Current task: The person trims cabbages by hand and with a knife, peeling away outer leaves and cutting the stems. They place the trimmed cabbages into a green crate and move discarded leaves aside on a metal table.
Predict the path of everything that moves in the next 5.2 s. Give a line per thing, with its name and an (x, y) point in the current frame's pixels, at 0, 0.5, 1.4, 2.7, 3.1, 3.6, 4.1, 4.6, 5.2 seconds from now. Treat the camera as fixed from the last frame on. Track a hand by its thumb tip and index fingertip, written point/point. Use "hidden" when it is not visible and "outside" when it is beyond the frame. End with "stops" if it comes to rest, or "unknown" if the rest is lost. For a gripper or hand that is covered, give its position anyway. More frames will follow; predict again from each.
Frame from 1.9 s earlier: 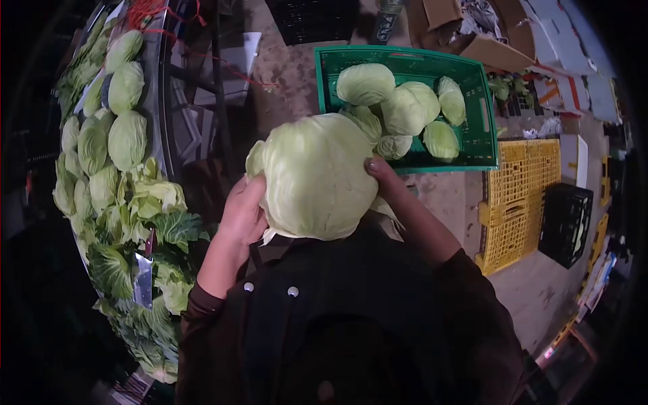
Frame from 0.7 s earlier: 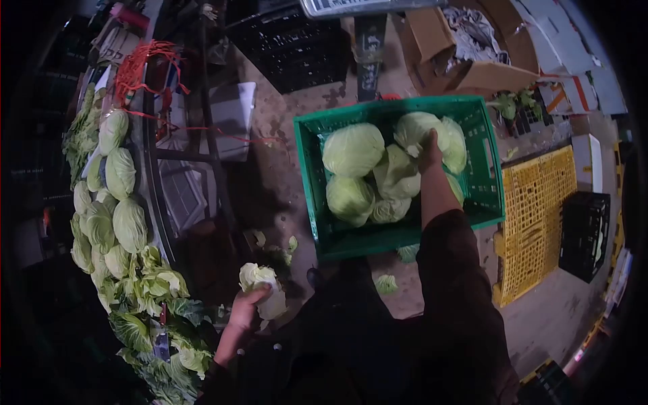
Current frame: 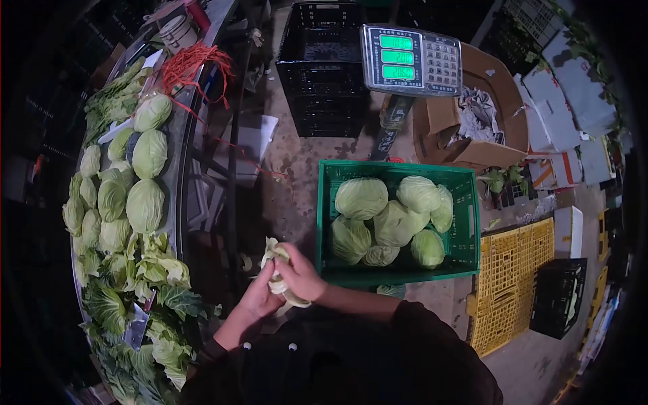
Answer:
pale cabbage leaf scraps: (281, 275) (204, 334) hidden hidden hidden hidden hidden hidden hidden
cleaver with red handle: (139, 323) (139, 323) (137, 327) (142, 310) hidden hidden hidden outside outside
bunch of loose cabbage leaves: (170, 349) (170, 349) (178, 357) (147, 318) (144, 318) (112, 363) hidden outside outside
left hand: (270, 264)/(287, 260) (193, 324)/(196, 311) (195, 384)/(169, 382) (145, 314)/(131, 326) (143, 314)/(128, 331) (128, 366)/(117, 386) unknown
right hand: (285, 254)/(283, 243) (209, 338)/(193, 325) (152, 315)/(140, 308) (154, 316)/(156, 314) (158, 323)/(159, 321) (149, 366)/(152, 362) outside outside outside

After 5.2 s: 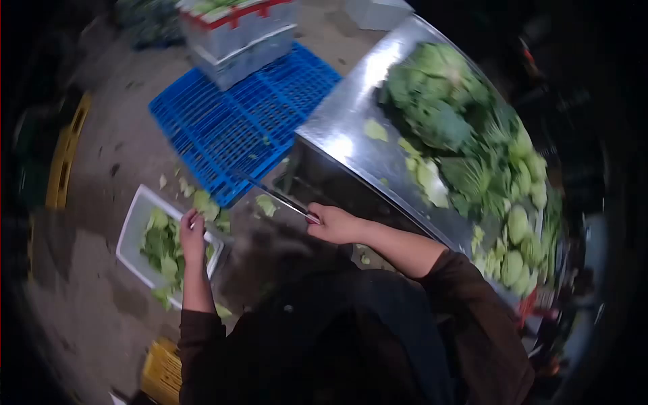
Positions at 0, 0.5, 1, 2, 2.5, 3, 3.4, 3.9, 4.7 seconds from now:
cleaver with red handle: (278, 197) (534, 205) (531, 194) (501, 170) (512, 170) (498, 170) (482, 140) (488, 118) (510, 146)
large leafy cabbage with pale stem: (440, 76) (440, 76) (522, 111) (504, 107) (513, 103) (461, 77) (432, 110) (480, 137) (500, 158)
cabbage with dark blue-green leaves: (433, 122) (433, 122) (433, 122) (433, 122) (433, 122) (433, 122) (452, 146) (482, 118) (519, 127)
left hand: (201, 215)/(198, 209) (524, 149)/(522, 131) (519, 120)/(518, 99) (515, 83)/(490, 67) (513, 101)/(499, 86) (460, 73)/(447, 70) (435, 109)/(416, 104) (485, 135)/(463, 129) (508, 143)/(490, 152)
right hand: (310, 230)/(310, 218) (527, 228)/(526, 227) (529, 224)/(530, 221) (518, 202)/(518, 191) (512, 198)/(515, 193) (515, 199)/(511, 191) (492, 172)/(490, 170) (493, 142)/(491, 142) (519, 183)/(517, 176)

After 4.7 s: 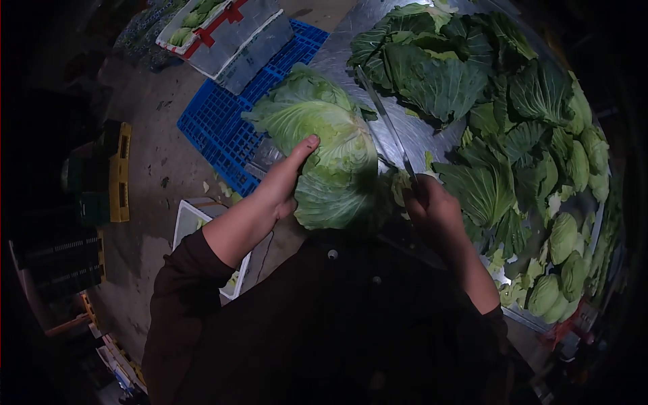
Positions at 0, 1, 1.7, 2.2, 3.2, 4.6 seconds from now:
cleaver with red handle: (386, 122) (395, 141) (398, 144) (400, 138) (399, 142) (511, 211)
large leafy cabbage with pale stem: (329, 160) (347, 154) (351, 151) (349, 141) (350, 145) (312, 125)
broad dark green cabbage leaf: (478, 187) (478, 187) (478, 187) (478, 187) (478, 187) (539, 225)
left hand: (316, 135)/(330, 147) (338, 141)/(329, 134) (347, 138)/(328, 134) (354, 143)/(329, 134) (353, 144)/(332, 129) (306, 142)/(298, 112)
right hand: (409, 196)/(415, 179) (420, 213)/(430, 196) (424, 221)/(433, 200) (432, 194)/(441, 184) (426, 195)/(431, 182) (516, 239)/(520, 233)

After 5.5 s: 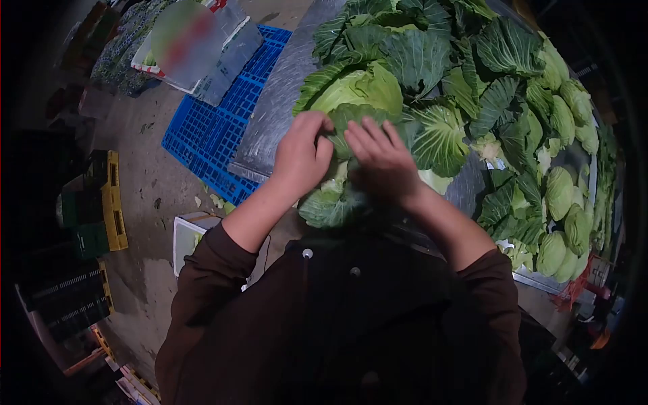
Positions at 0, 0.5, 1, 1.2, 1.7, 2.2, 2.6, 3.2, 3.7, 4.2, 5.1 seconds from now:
large leafy cabbage with pale stem: (356, 109) (357, 105) (347, 108) (364, 118) (367, 124) (369, 133) (381, 151) (363, 122) (364, 114) (366, 108) (416, 59)
large curled green cabbage leaf: (322, 81) (321, 61) (315, 68) (331, 91) (346, 80) (344, 93) (333, 83) (468, 81) (460, 88) (460, 88) hidden
left hand: (322, 140)/(327, 128) (351, 94)/(337, 67) (335, 118)/(307, 88) (355, 141)/(331, 98) (350, 94)/(332, 90) (342, 108)/(340, 94) (370, 160)/(369, 127) (346, 102)/(347, 93) (333, 87)/(339, 85) (338, 100)/(336, 85) (384, 40)/(406, 41)
right hand: (360, 164)/(351, 135) (361, 193)/(348, 176) (389, 189)/(376, 167) (338, 175)/(326, 145) (406, 132)/(417, 125) (398, 135)/(424, 110) (376, 98)/(378, 75) (389, 143)/(390, 103) (405, 133)/(412, 121) (413, 118)/(415, 107) (473, 166)/(479, 143)

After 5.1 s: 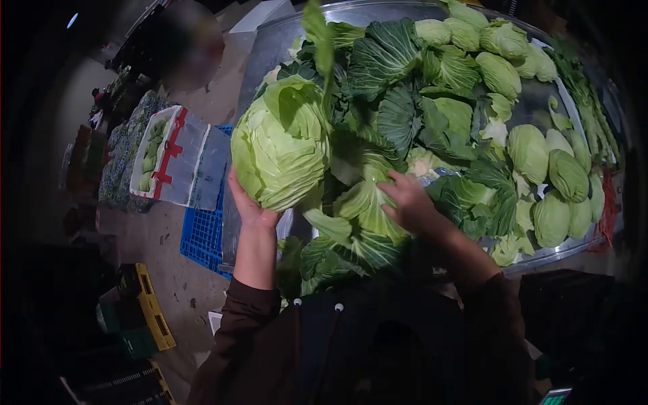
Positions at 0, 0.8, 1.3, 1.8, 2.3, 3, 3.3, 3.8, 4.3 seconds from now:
large leafy cabbage with pale stem: (281, 147) (276, 148) (370, 164) (388, 149) (470, 46) (458, 22) (462, 42) stops
green cabbage with loose outer leaves: (448, 126) (448, 126) (448, 126) (448, 126) (448, 126) (448, 126) (448, 126) (448, 143) (417, 174)
left hand: (234, 163)/(261, 142) (274, 159)/(274, 138) (309, 147)/(318, 132) (361, 167)/(373, 159) (291, 192)/(291, 196) (271, 209)/(270, 217) (273, 205)/(270, 209) (395, 188)/(392, 173) (381, 186)/(393, 178)
right hand: (387, 201)/(379, 179) (392, 153)/(382, 162) (427, 159)/(414, 124) (460, 136)/(428, 122) (501, 49)/(485, 47) (474, 18)/(468, 28) (466, 48)/(471, 61) (455, 124)/(470, 110) (437, 211)/(472, 167)

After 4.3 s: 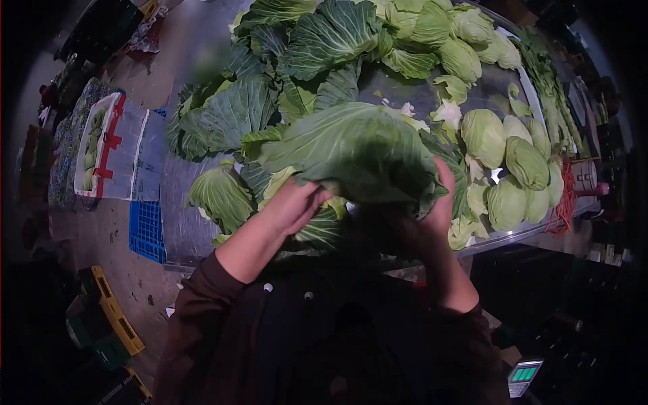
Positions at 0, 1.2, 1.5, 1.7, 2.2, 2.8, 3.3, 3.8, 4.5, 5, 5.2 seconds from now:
cleaver with red handle: hidden (348, 217) (348, 217) (366, 217) (318, 223) (186, 246) (180, 249) (174, 236) (182, 223) (188, 225) (192, 224)
green cabbage with loose outer leaves: (359, 162) (195, 245) (198, 241) (200, 241) (193, 244) stops
broad dark green cabbage leaf: hidden (428, 180) (413, 136) (399, 155) stops
left hand: (319, 176)/(332, 167) (173, 243)/(180, 228) (172, 246)/(176, 234) (174, 253)/(174, 243) (171, 254)/(176, 240) (181, 255)/(184, 241) (187, 253)/(188, 240) (186, 249)/(180, 231) (184, 243)/(181, 228) (187, 251)/(181, 233) (175, 254)/(182, 237)
right hand: (382, 204)/(423, 157) (395, 212)/(402, 182) (477, 131)/(476, 119) (414, 208)/(422, 195) (399, 241)/(404, 226) (250, 278)/(237, 259) (251, 275)/(240, 259) (229, 254)/(233, 243) (225, 243)/(226, 235) (222, 239)/(225, 232) (231, 236)/(235, 225)

